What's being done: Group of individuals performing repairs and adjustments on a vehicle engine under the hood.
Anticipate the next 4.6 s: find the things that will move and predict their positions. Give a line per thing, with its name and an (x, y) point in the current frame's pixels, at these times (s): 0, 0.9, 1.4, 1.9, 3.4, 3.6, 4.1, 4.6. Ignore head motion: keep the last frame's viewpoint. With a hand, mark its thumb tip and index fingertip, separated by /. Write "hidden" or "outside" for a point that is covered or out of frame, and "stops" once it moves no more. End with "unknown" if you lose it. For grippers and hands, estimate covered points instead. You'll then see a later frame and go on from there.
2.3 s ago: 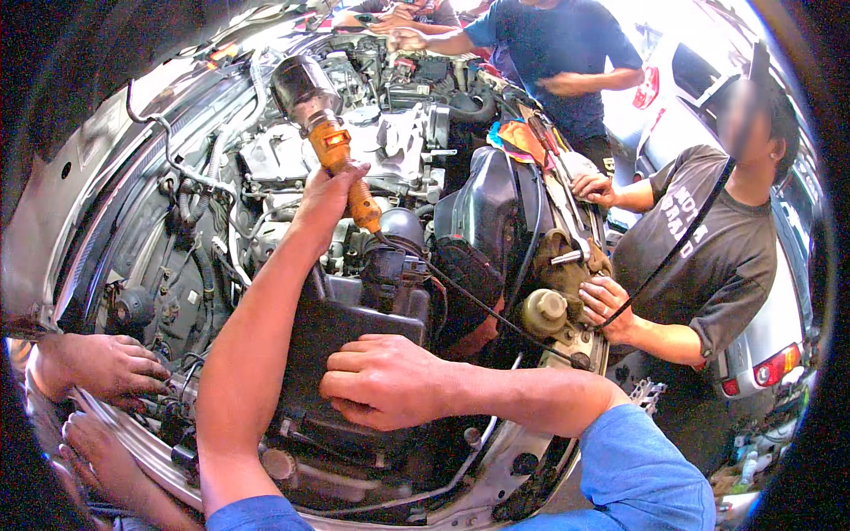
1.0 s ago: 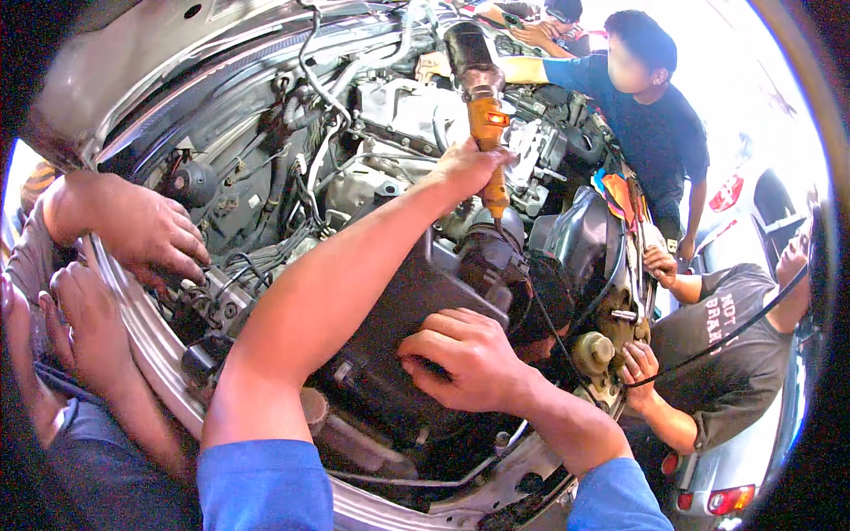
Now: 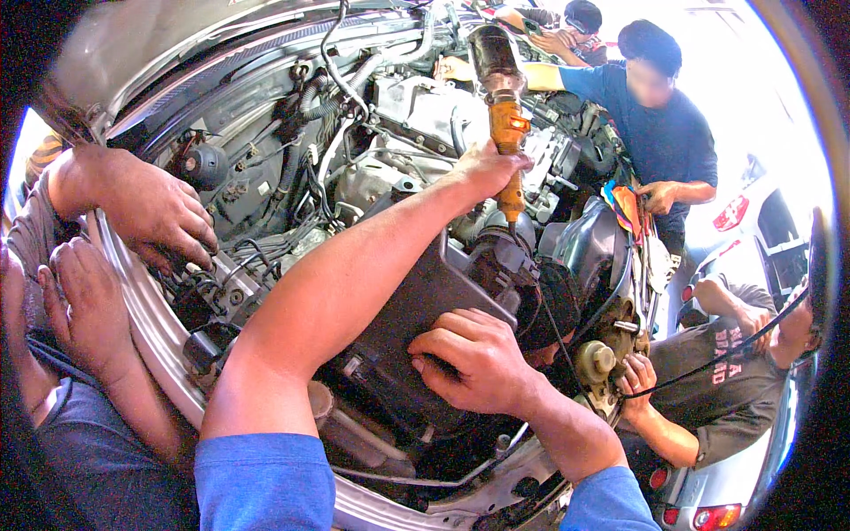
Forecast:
orange corded work light: (505, 123) (506, 123) (502, 123) (502, 124) (471, 114) (464, 114) stops
left hand: (530, 161)/(517, 151) (530, 162)/(518, 156) (530, 161)/(518, 153) (529, 161)/(518, 153) (488, 149)/(478, 150) (478, 145)/(472, 148) (469, 142)/(462, 146) (472, 140)/(464, 145)
right hand: (422, 366)/(420, 350) (420, 367)/(421, 351) (420, 367)/(419, 353) (421, 365)/(420, 350) (398, 366)/(409, 352) (391, 364)/(398, 348) (386, 364)/(384, 343) (384, 363)/(383, 341)

